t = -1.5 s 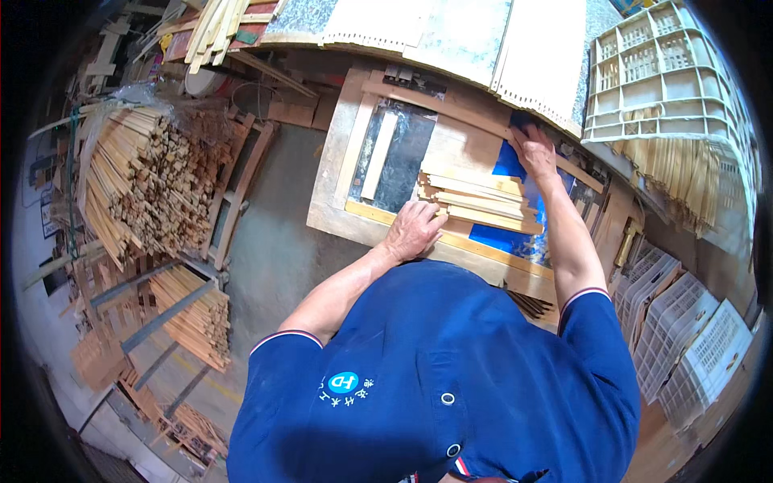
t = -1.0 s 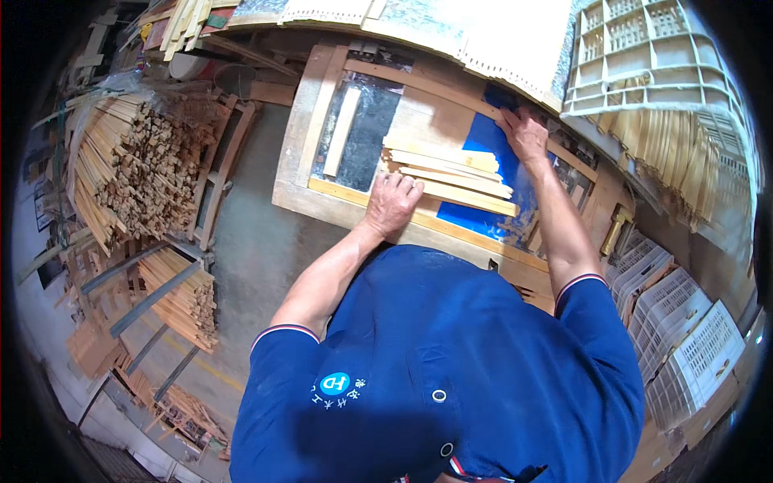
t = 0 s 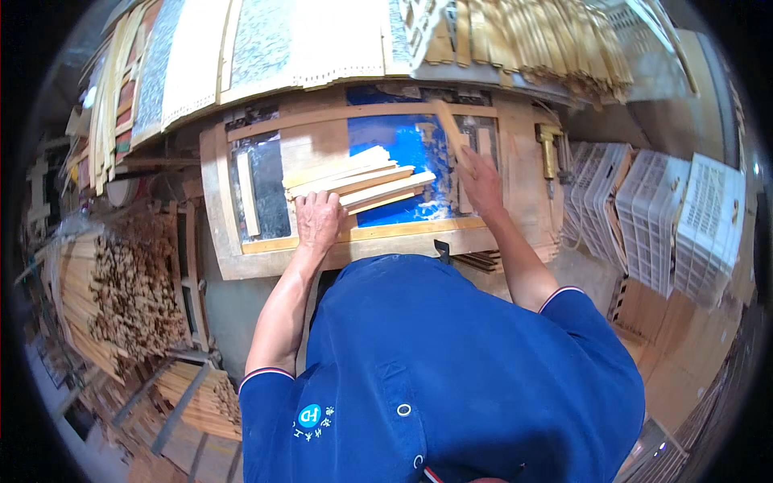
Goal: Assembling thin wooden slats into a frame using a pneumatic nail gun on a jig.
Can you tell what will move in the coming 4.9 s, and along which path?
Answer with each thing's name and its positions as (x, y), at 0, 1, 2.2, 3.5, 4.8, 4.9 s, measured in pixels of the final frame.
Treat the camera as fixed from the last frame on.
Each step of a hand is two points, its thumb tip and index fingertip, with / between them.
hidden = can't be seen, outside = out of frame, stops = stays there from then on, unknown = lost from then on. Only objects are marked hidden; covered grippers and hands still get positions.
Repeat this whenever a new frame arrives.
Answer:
yellow pneumatic nail gun: (550, 150) (550, 150) (550, 150) (554, 139) (505, 205) (501, 227)
short wooden slat: (452, 135) (478, 161) (480, 164) (477, 170) stops
short wooden slat: (350, 184) (242, 192) (248, 186) (243, 192) stops
left hand: (345, 212)/(334, 205) (245, 220)/(251, 218) (263, 202)/(242, 188) (363, 228)/(351, 211) stops
right hand: (456, 168)/(458, 149) (482, 163)/(482, 153) (483, 166)/(484, 155) (547, 146)/(549, 145) (517, 214)/(515, 203) (517, 232)/(509, 219)

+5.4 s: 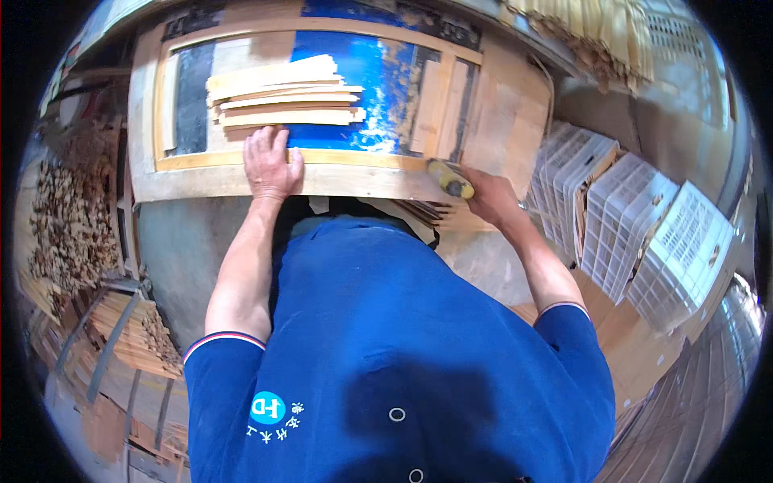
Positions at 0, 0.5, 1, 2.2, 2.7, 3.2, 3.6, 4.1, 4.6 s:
yellow pneumatic nail gun: (451, 180) (404, 127) (186, 24) (179, 158) (183, 156) (355, 74) (521, 139) (529, 105) (533, 116)
left hand: (296, 150)/(285, 129) (311, 153)/(302, 137) (258, 161)/(250, 143) (268, 163)/(264, 156) (266, 162)/(261, 153) (265, 163)/(261, 142) (249, 161)/(247, 147) (239, 164)/(238, 152) (241, 158)/(240, 148)
right hand: (468, 192)/(459, 173) (414, 145)/(413, 130) (192, 35)/(210, 26) (189, 145)/(180, 144) (195, 142)/(188, 139) (359, 100)/(361, 75) (519, 157)/(530, 145) (520, 110)/(532, 105) (346, 39)/(370, 25)

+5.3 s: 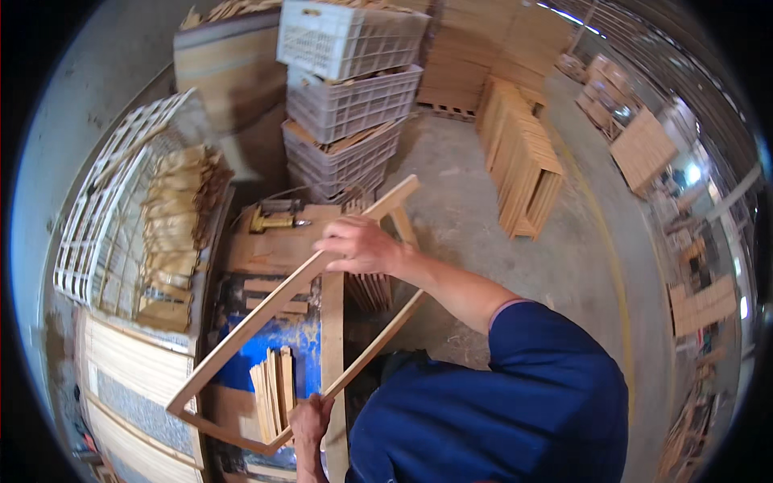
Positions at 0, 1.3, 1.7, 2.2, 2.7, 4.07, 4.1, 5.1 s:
rectangular wooden slat frame: (362, 360) (387, 250) (389, 237) (389, 237) hidden hidden hidden hidden
long wooden slat: hidden hidden hidden hidden (154, 399) (324, 398) (324, 398) (329, 385)
left hand: (332, 401)/(319, 406) (360, 409)/(354, 412) (375, 422)/(372, 425) (223, 435)/(221, 439) (165, 405)/(171, 402) outside outside outside
right hand: (331, 268)/(320, 249) (381, 249)/(384, 244) (387, 244)/(388, 243) (394, 242)/(395, 234) (435, 300)/(433, 296) (328, 392)/(313, 390) (331, 392)/(312, 391) (322, 380)/(316, 376)

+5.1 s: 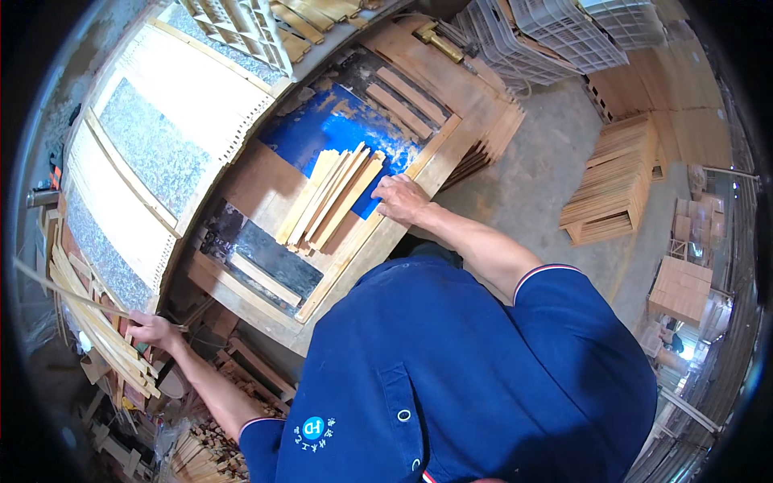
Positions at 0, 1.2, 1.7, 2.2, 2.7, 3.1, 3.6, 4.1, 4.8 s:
yellow pneumatic nail gun: (441, 41) (441, 41) (441, 41) (441, 41) (441, 41) (441, 41) (441, 41) (432, 38) (401, 46)
long wooden slat: (91, 303) (278, 154) (283, 147) stops
short wooden slat: hidden hidden (326, 206) (258, 290) (245, 275) (257, 287) stops
short wooden slat: hidden hidden (297, 208) (297, 196) (375, 116) (394, 92) (390, 95) (400, 103) (400, 103)
left hand: (128, 311)/(135, 313) (345, 222)/(332, 212) (344, 223)/(332, 213) (291, 298)/(273, 302) (266, 285)/(257, 286) (339, 256)/(331, 254) (360, 243)/(349, 239) (372, 215)/(360, 212) (372, 214)/(357, 213)
right hand: (380, 208)/(376, 200) (293, 149)/(276, 141) (314, 198)/(305, 190) (308, 178)/(304, 172) (405, 129)/(394, 112) (406, 107)/(400, 98) (404, 107)/(395, 101) (430, 47)/(438, 34) (407, 56)/(410, 54)

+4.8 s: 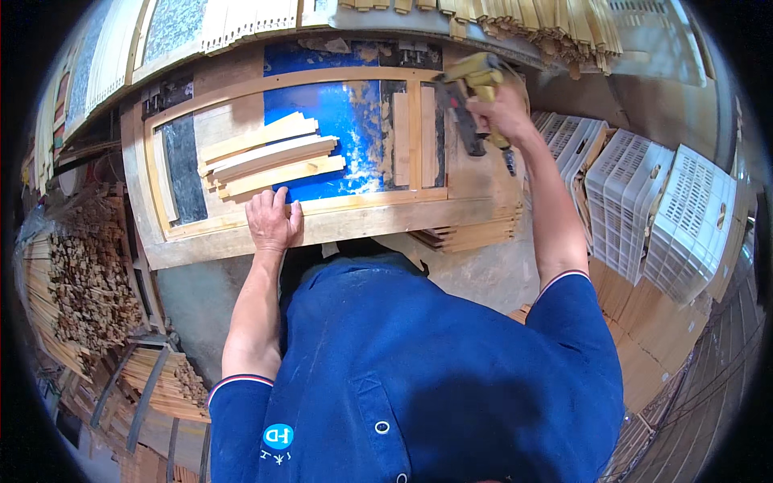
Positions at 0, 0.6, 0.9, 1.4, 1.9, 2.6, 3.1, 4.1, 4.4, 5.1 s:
yellow pneumatic nail gun: (475, 92) (446, 80) (451, 87) (441, 209) (440, 209) (338, 169) (152, 112) (165, 241) (168, 236) (241, 156)
left hand: (296, 203)/(285, 190) (297, 202)/(285, 189) (298, 203)/(287, 189) (298, 199)/(285, 186) (299, 198)/(287, 186) (258, 214)/(251, 205) (252, 217)/(245, 214) (264, 216)/(257, 210) (262, 215)/(254, 211) (256, 215)/(248, 208)
right hand: (470, 105)/(474, 105) (452, 96)/(460, 98) (457, 107)/(467, 109) (467, 220)/(452, 200) (465, 216)/(451, 199) (365, 176)/(369, 160) (173, 108)/(185, 97) (197, 212)/(184, 212) (199, 207)/(189, 206) (291, 164)/(285, 141)

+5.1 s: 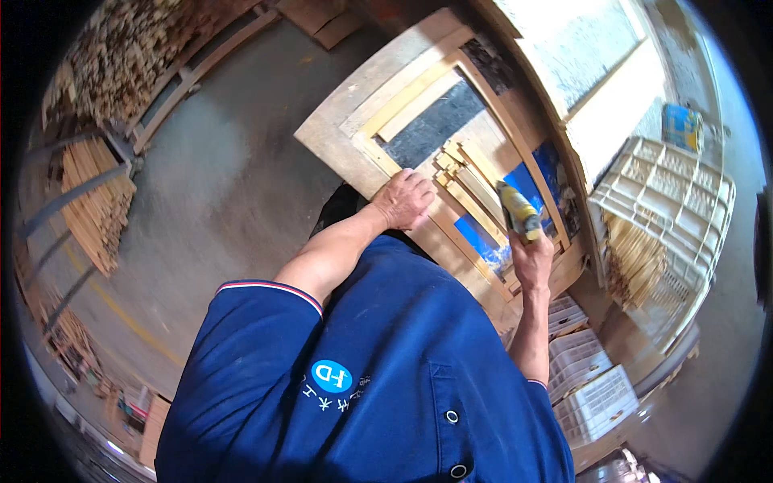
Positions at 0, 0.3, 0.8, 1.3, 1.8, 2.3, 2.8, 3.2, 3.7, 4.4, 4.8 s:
yellow pneumatic nail gun: (521, 211) (550, 281) (554, 283) stops
rectangular wooden slat frame: (447, 229) (447, 229) (447, 229) (447, 229) (474, 256) (435, 288) (459, 342) (457, 317) (458, 325) (458, 325) hidden
left hand: (426, 209)/(427, 198) (409, 203)/(412, 192) (403, 190)/(406, 182) (403, 191)/(406, 182) (410, 198)/(404, 183) (437, 279)/(437, 268) (406, 345)/(409, 342) (422, 271)/(426, 256) (397, 270)/(397, 254) (563, 81)/(554, 55) (579, 75)/(575, 78)
right hand: (512, 233)/(520, 217) (539, 289)/(546, 285) (538, 285)/(552, 282) (525, 195)/(537, 188) (559, 251)/(572, 256) (499, 355)/(517, 359) (466, 339)/(470, 339) (458, 316)/(458, 312) (450, 315)/(451, 312) (435, 327)/(433, 323) (405, 332)/(404, 329)

